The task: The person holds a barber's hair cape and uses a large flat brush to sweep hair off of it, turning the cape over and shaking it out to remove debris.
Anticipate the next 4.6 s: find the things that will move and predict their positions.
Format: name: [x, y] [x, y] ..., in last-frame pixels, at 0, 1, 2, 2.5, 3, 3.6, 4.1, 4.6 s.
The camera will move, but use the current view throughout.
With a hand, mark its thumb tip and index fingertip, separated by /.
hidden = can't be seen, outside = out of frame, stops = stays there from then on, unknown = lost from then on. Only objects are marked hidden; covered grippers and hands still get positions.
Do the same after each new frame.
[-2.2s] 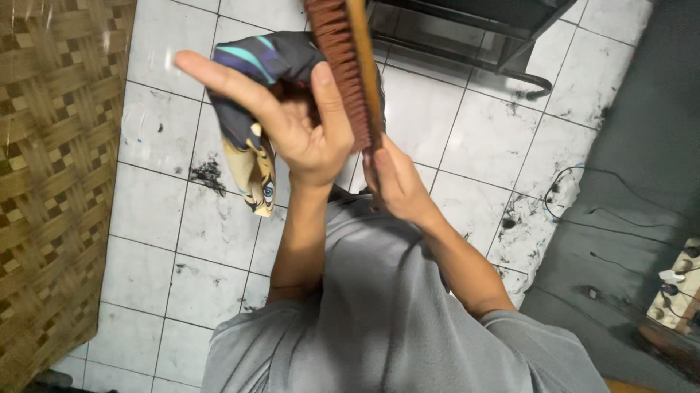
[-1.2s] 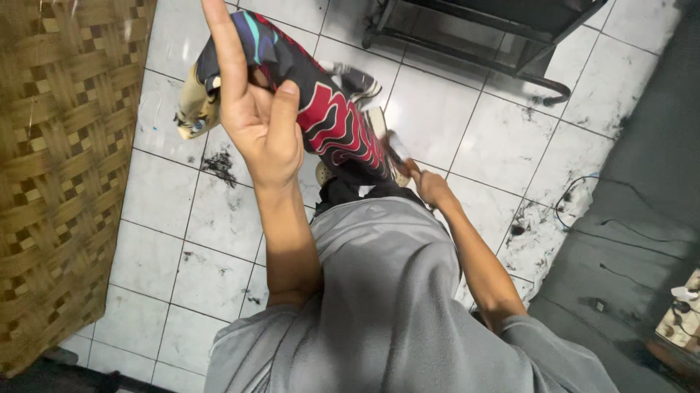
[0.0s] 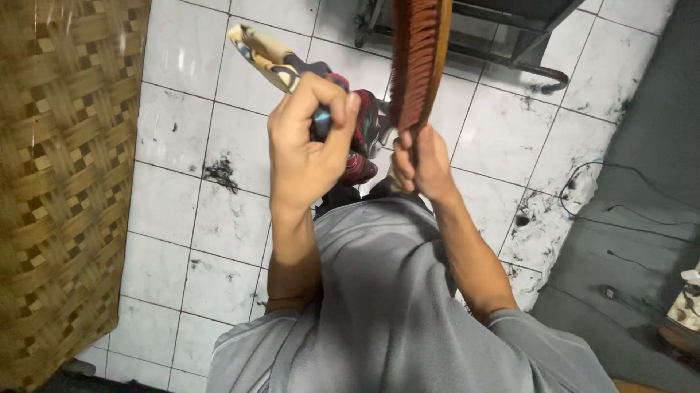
colorful patterned barber cape: [359, 126] [294, 116] [280, 140] [305, 148] [315, 153] [275, 136] [317, 116] [305, 138]
large wooden brush: [421, 60] [335, 124] [398, 176] [340, 109] [411, 108] [395, 172] [337, 114] [388, 76]
left hand: [351, 87]/[334, 113] [298, 133]/[281, 163] [229, 178]/[202, 201] [311, 177]/[282, 211] [289, 177]/[276, 199] [174, 126]/[166, 140] [284, 89]/[305, 73] [259, 106]/[272, 88]
right hand: [426, 128]/[404, 146] [363, 160]/[357, 168] [400, 176]/[409, 184] [364, 159]/[358, 177] [427, 139]/[419, 152] [406, 179]/[417, 189] [373, 160]/[366, 174] [414, 132]/[406, 149]

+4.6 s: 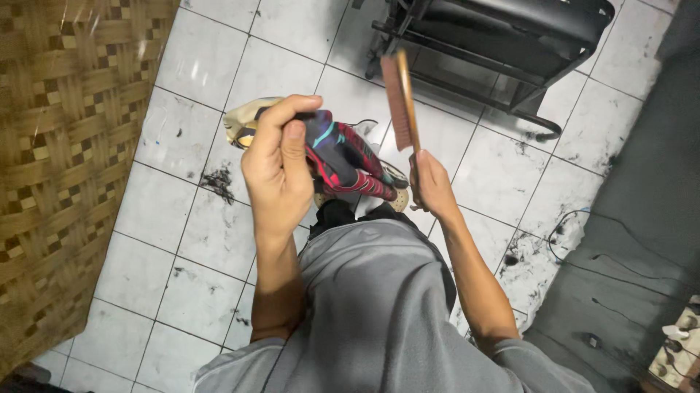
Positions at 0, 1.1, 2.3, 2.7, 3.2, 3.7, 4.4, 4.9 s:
colorful patterned barber cape: [334, 153] [356, 120] [380, 133] [355, 158] [347, 173] [382, 206] [336, 228] [322, 227]
large wooden brush: [402, 104] [379, 169] [423, 96] [385, 115] [398, 119] [319, 129] [376, 189] [339, 165]
left hand: [295, 119]/[308, 104] [318, 101]/[338, 85] [364, 137]/[366, 106] [331, 166]/[334, 148] [356, 197]/[337, 198] [410, 274]/[379, 263] [311, 264]/[301, 264] [299, 274]/[302, 256]
right hand: [423, 157]/[413, 173] [384, 181]/[388, 190] [400, 166]/[423, 160] [405, 172]/[414, 166] [424, 166]/[430, 162] [352, 157]/[364, 143] [392, 199]/[412, 201] [379, 210]/[378, 226]

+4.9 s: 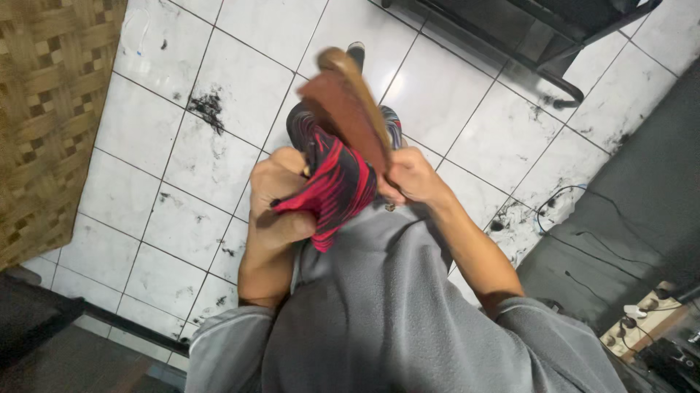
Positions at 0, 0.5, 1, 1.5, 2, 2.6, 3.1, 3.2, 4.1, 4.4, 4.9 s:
colorful patterned barber cape: [337, 180] [293, 143] [283, 96] [353, 80] [361, 124] [341, 92] [355, 84] [339, 88] [310, 96] [352, 120] [365, 144]
large wooden brush: [352, 115] [389, 72] [388, 157] [421, 42] [409, 113] [398, 144] [374, 122] [366, 125] [382, 155] [405, 51] [414, 77]
left hand: [310, 229]/[309, 210] [208, 162]/[251, 183] [148, 66]/[243, 87] [324, 103]/[364, 94] [340, 64]/[329, 95] [311, 60]/[342, 88] [344, 58]/[358, 91] [313, 51]/[344, 80] [262, 83]/[305, 98] [367, 152]/[362, 171] [362, 157]/[360, 148]
right hand: [390, 169]/[386, 187] [417, 113]/[409, 135] [399, 165]/[413, 173] [419, 131]/[393, 143] [420, 128]/[416, 147] [402, 145]/[410, 159] [383, 137]/[380, 153] [381, 139]/[384, 149] [387, 164]/[401, 171] [394, 123]/[399, 127] [378, 133]/[375, 123]

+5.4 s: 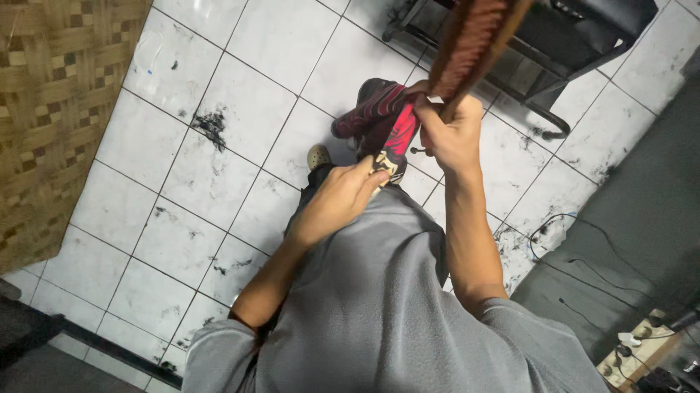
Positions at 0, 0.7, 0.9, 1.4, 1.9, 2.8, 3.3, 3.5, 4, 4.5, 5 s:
colorful patterned barber cape: [388, 126] [360, 144] [358, 138] [338, 121] [357, 104] [379, 90] [322, 141] [377, 126] [309, 141] [311, 123] [370, 142]
large wooden brush: [472, 49] [395, 161] [393, 111] [368, 155] [434, 76] [431, 72] [429, 71] [425, 67] [416, 156] [404, 151] [450, 64]
left hand: [386, 173]/[379, 173] [337, 88]/[361, 102] [324, 98]/[344, 88] [291, 54]/[304, 30] [315, 1]/[323, 2] outside/[320, 14] [267, 1]/[289, 18] [364, 16]/[378, 28] [226, 0]/outside [217, 5]/outside [372, 43]/outside
right hand: [420, 100]/[412, 97] [388, 175]/[400, 164] [408, 138]/[408, 149] [372, 159]/[376, 159] [427, 151]/[401, 155] [378, 146]/[376, 169] [441, 129]/[427, 148] [389, 167]/[379, 160] [420, 161]/[414, 178] [416, 164]/[425, 169] [423, 135]/[407, 143]

